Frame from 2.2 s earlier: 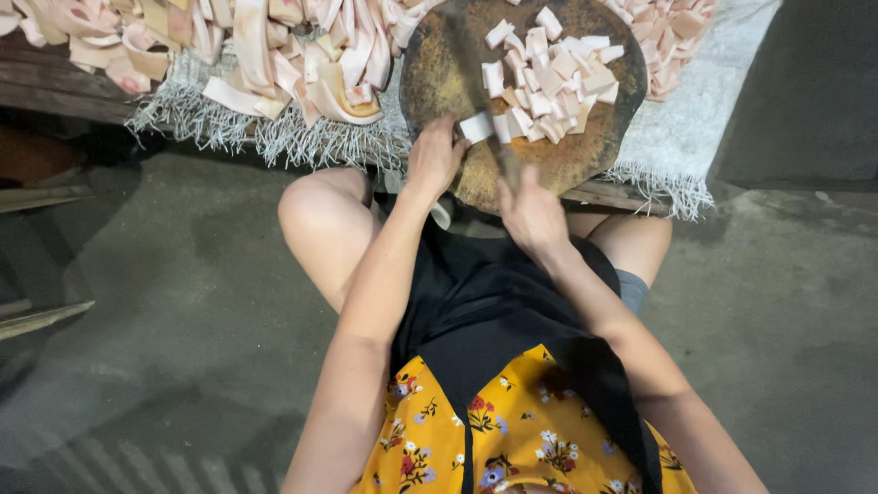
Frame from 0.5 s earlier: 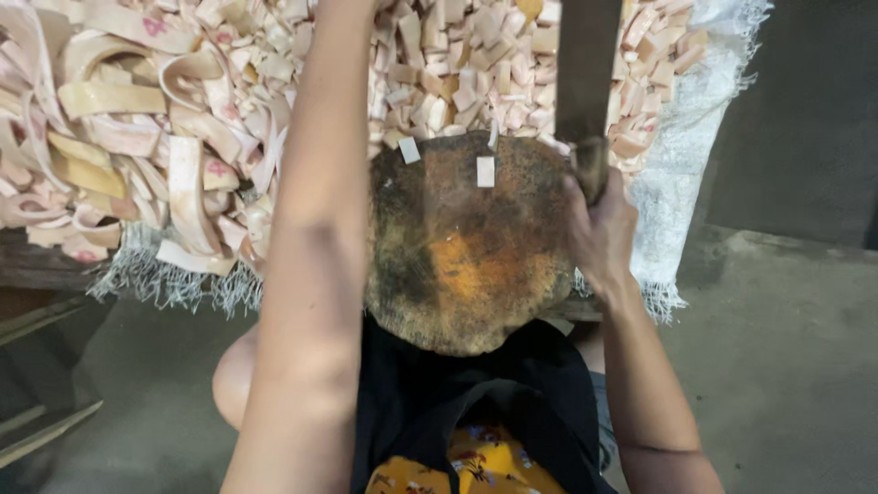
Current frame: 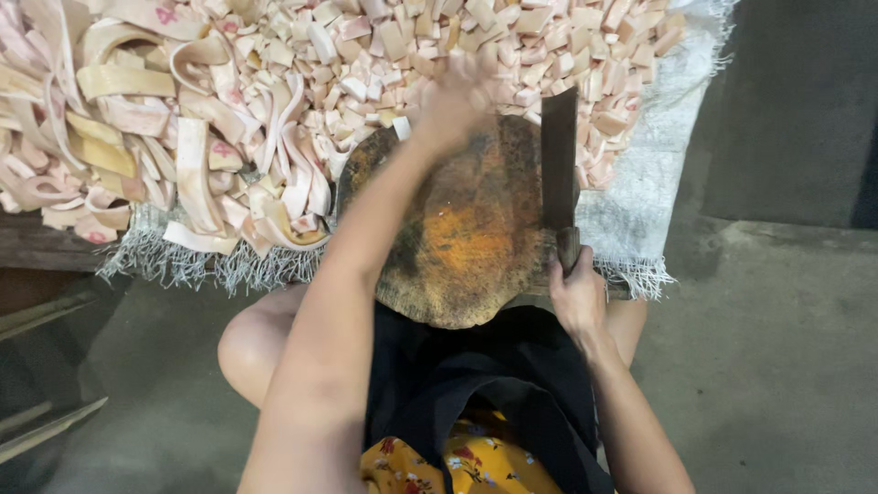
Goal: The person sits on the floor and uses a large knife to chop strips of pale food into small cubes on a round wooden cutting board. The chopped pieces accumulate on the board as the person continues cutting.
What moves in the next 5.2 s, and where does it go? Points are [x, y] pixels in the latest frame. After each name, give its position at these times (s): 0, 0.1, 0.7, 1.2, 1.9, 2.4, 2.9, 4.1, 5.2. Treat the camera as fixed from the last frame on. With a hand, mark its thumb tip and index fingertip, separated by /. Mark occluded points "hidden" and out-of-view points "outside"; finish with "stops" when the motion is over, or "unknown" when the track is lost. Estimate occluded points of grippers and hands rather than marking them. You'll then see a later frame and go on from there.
large cleaver knife: [560, 176] [561, 175] [554, 181] [527, 219] [526, 211] [531, 202] [529, 210] [479, 203] [562, 211]
pale pork skin strip: hidden hidden hidden hidden [374, 180] [360, 193] [457, 227] stops
pale pork skin strip: hidden hidden hidden hidden [364, 208] [341, 227] [354, 196] stops
left hand: [470, 90]/[487, 56] [424, 57]/[466, 18] [309, 149]/[275, 128] [300, 129]/[273, 119] [337, 189]/[322, 165] [341, 184]/[333, 169] [427, 226]/[416, 213] [427, 232]/[418, 225] [439, 224]/[430, 217]
right hand: [553, 258]/[572, 258] [553, 255]/[573, 255] [552, 263]/[568, 262] [537, 302]/[558, 293] [538, 293]/[560, 283] [538, 286]/[558, 278] [535, 287]/[553, 282] [498, 275]/[523, 268] [536, 292]/[549, 278]

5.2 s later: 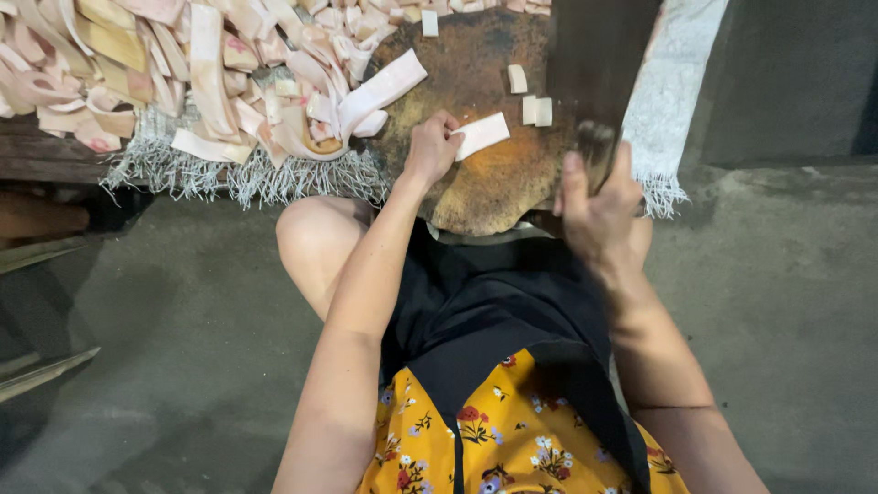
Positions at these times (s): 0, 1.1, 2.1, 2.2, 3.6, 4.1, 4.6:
large cleaver knife: [601, 75] [494, 95] [513, 92] [503, 104] [485, 97] [519, 81] [510, 131]
left hand: [461, 134]/[452, 128] [462, 133]/[458, 126] [476, 151]/[476, 116] [476, 152]/[475, 122] [486, 148]/[479, 130] [386, 100]/[380, 68] [361, 110]/[332, 82]
right hand: [569, 163]/[580, 157] [520, 182]/[539, 186] [534, 186]/[553, 184] [528, 184]/[549, 178] [505, 179]/[527, 174] [536, 171]/[549, 160] [542, 207]/[561, 201]

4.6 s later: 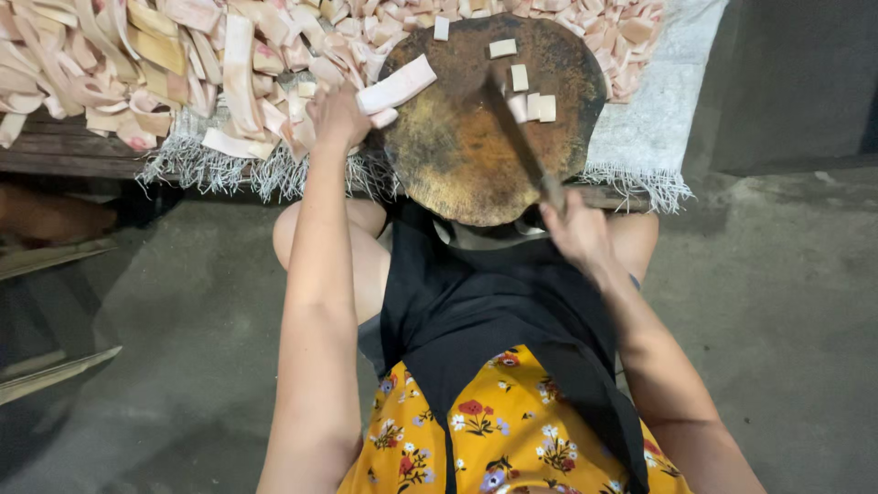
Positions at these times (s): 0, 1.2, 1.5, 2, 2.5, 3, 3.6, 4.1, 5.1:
large cleaver knife: [516, 134] [530, 99] [509, 111] [496, 121] [510, 104] [540, 89] [507, 93] [481, 113] [525, 94]
pale pork skin strip: [394, 86] [466, 153] [461, 160] [463, 156] [465, 158] [463, 156] [463, 153] [469, 143] [471, 151]
left hand: [375, 116]/[349, 89] [430, 166]/[423, 159] [433, 167]/[425, 158] [434, 166]/[426, 158] [442, 167]/[433, 160] [446, 161]/[437, 154] [450, 155]/[444, 149] [456, 150]/[450, 142] [456, 150]/[449, 135]
right hand: [546, 208]/[566, 203] [534, 181]/[554, 177] [535, 184]/[556, 182] [517, 186]/[539, 183] [517, 183]/[541, 180] [548, 168]/[559, 165] [527, 173]/[540, 169] [509, 194]/[529, 189] [534, 182]/[546, 175]

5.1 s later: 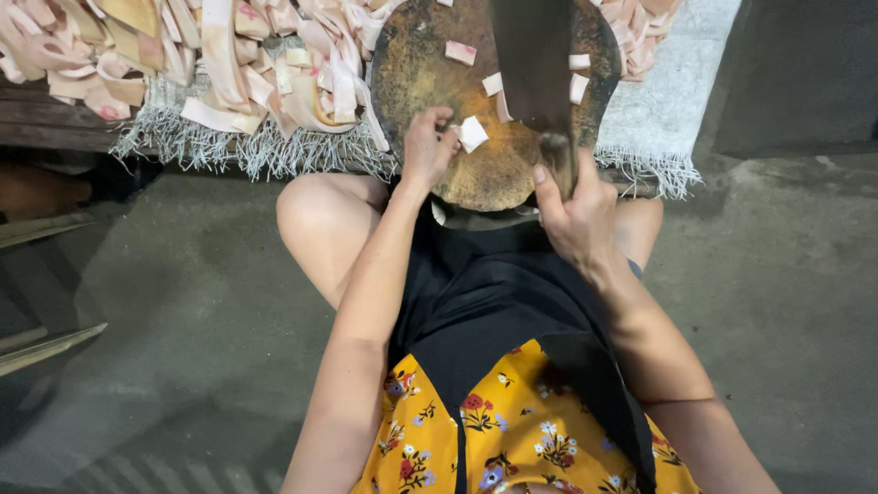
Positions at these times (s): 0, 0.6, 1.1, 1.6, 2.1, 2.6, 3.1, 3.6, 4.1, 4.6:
large cleaver knife: [535, 75] [507, 80] [480, 132] [515, 107] [517, 103] [520, 99] [547, 74] [543, 76] [488, 98] [532, 73]
pale pork skin strip: [370, 115] [370, 115] [368, 104] [352, 95] [330, 88] [466, 139] [451, 145] stops
left hand: [455, 131]/[447, 115] [438, 129]/[437, 109] [382, 126]/[369, 121] [371, 112]/[365, 105] [340, 111]/[343, 98] [426, 158]/[451, 126] [416, 165]/[409, 149] [418, 163]/[410, 149] [422, 161]/[415, 149] [414, 162]/[407, 152]
right hand: [542, 173]/[554, 165] [524, 168]/[532, 167] [519, 205]/[535, 196] [536, 188]/[556, 182] [536, 186]/[558, 179] [537, 181]/[557, 177] [546, 181]/[564, 163] [553, 170]/[573, 168] [518, 176]/[538, 172] [534, 168]/[551, 160]

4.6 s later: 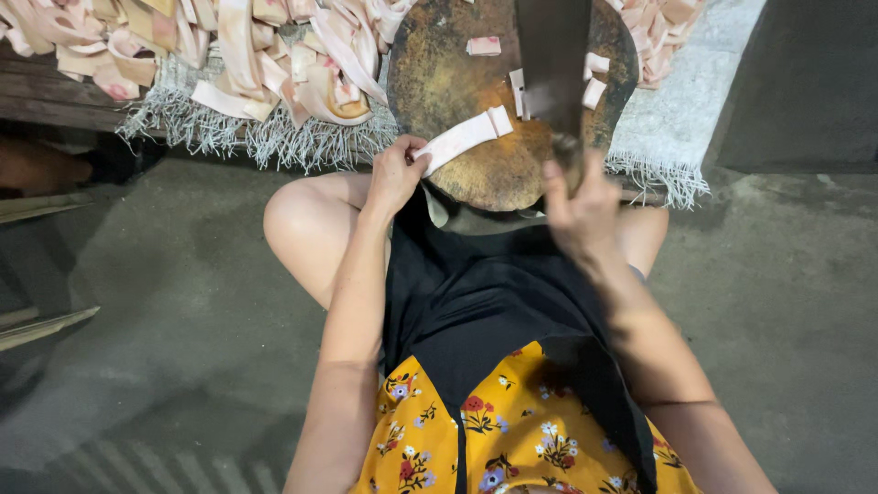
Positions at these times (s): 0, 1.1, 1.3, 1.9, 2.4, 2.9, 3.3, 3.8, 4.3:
large cleaver knife: [554, 71] [533, 79] [594, 69] [553, 69] [504, 94] [481, 111] [527, 76] [505, 84] [479, 143]
left hand: [426, 156]/[419, 145] [444, 144]/[441, 133] [454, 143]/[447, 132] [457, 138]/[450, 130] [460, 140]/[455, 132] [466, 141]/[459, 132] [457, 130]/[457, 118] [467, 142]/[463, 128] [359, 91]/[336, 79]
right hand: [551, 167]/[567, 160] [547, 160]/[568, 161] [576, 158]/[587, 151] [557, 167]/[572, 160] [530, 178]/[547, 180] [509, 190]/[532, 186] [535, 183]/[551, 167] [527, 178]/[542, 179] [525, 213]/[543, 208]

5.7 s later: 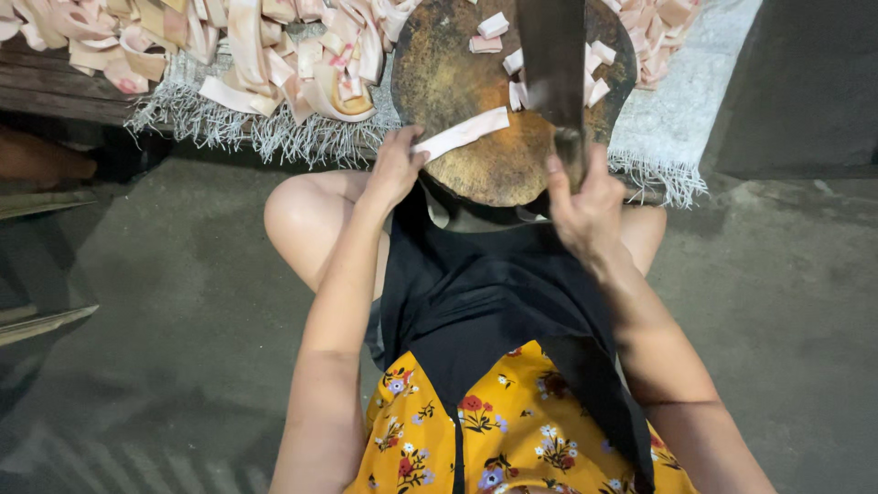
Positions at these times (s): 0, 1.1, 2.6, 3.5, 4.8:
large cleaver knife: [556, 71] [515, 92] [501, 92] [488, 94] [538, 96]
pale pork skin strip: [372, 49] [372, 49] [372, 49] [372, 49] [474, 130]
left hand: [426, 152]/[417, 127] [432, 141]/[429, 137] [463, 137]/[462, 129] [419, 113]/[414, 98] [445, 158]/[470, 135]
right hand: [551, 164]/[570, 153] [538, 173]/[559, 174] [527, 178]/[547, 178] [526, 196]/[544, 188] [552, 176]/[572, 178]

